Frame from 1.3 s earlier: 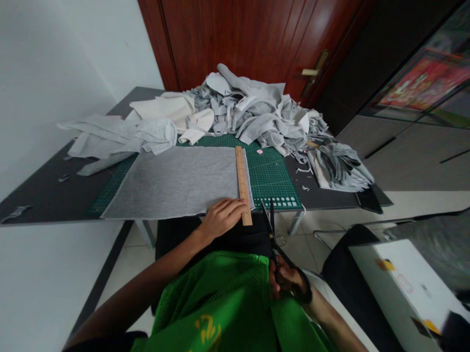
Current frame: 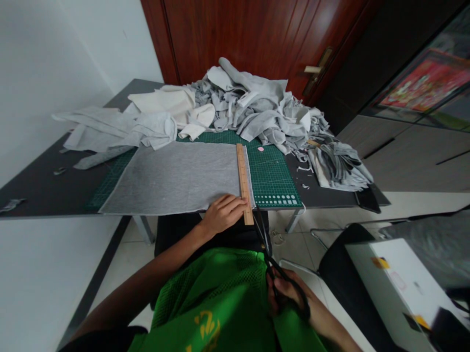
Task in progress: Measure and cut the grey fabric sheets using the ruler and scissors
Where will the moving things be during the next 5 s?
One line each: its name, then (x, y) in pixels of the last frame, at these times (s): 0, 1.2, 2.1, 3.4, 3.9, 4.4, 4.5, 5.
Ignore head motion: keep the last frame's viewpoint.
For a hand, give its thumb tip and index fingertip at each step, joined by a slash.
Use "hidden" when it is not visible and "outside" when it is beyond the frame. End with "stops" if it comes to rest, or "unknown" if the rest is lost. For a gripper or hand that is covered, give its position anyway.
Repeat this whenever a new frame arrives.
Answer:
black scissors: (272, 263) (265, 253) (262, 252) (263, 252) (261, 251) (261, 250) stops
right hand: (274, 279)/(271, 294) (260, 262)/(264, 282) (255, 265)/(261, 281) (255, 260)/(262, 279) (253, 260)/(260, 278) (252, 258)/(257, 274) stops

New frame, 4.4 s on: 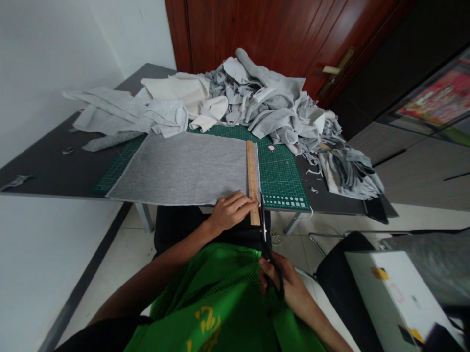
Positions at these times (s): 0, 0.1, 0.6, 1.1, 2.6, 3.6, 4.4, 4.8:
black scissors: (267, 249) (267, 249) (268, 246) (267, 246) (269, 246) (268, 248) (264, 239) (264, 233)
right hand: (259, 257)/(261, 273) (260, 256)/(261, 274) (260, 254)/(264, 272) (260, 254)/(264, 270) (263, 255)/(269, 271) (261, 259)/(263, 271) (259, 247)/(258, 266) (259, 238)/(257, 258)

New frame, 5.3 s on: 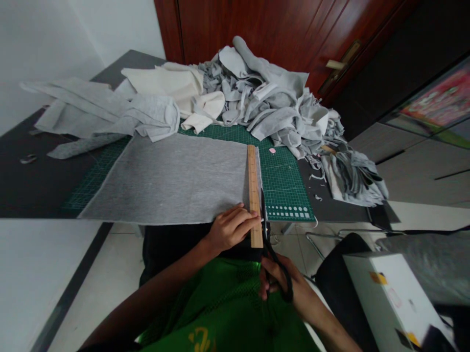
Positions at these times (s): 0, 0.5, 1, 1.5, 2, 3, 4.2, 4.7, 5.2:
black scissors: (269, 248) (268, 250) (268, 251) (267, 252) (267, 253) (267, 251) (268, 238) stops
right hand: (262, 258)/(260, 274) (260, 257)/(260, 274) (260, 260)/(259, 274) (256, 262)/(258, 276) (258, 262)/(261, 275) (263, 263)/(263, 276) (264, 244)/(263, 263) stops

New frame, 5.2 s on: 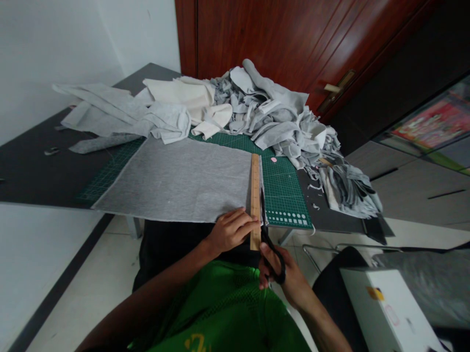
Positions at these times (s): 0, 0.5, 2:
right hand: (261, 243)/(262, 263) (261, 243)/(261, 261) (262, 233)/(261, 257)

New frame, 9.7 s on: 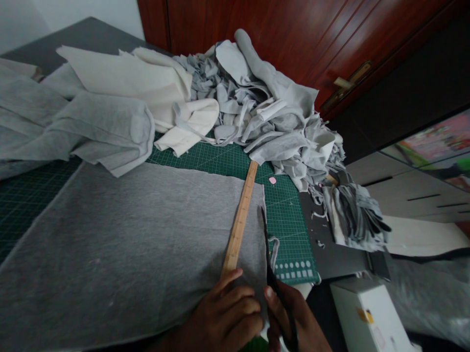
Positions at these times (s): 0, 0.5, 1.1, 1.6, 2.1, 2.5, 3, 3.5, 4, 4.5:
black scissors: (272, 276) (273, 273) (275, 264) (277, 263) (277, 264) (276, 264) (277, 262) (279, 256) stops
wooden ruler: (240, 221) (240, 222) (241, 227) (241, 227) (243, 227) (244, 228) stops
grey fabric sheet: (143, 250) (141, 253) (147, 258) (147, 257) (148, 257) stops
left hand: (257, 320)/(260, 326) (259, 326)/(260, 334) (267, 337)/(265, 347) (269, 342)/(269, 348) (273, 343)/(271, 348) (271, 344)/(271, 351) (268, 347)/(271, 350) (267, 351)/outside stops
right hand: (264, 288)/(256, 295) (270, 283)/(258, 307) (270, 271)/(264, 297) (274, 275)/(267, 275) (270, 278)/(266, 275) (270, 271)/(263, 281) (277, 269)/(276, 302) (278, 262)/(280, 289) (278, 262)/(282, 287) (276, 262)/(283, 286)

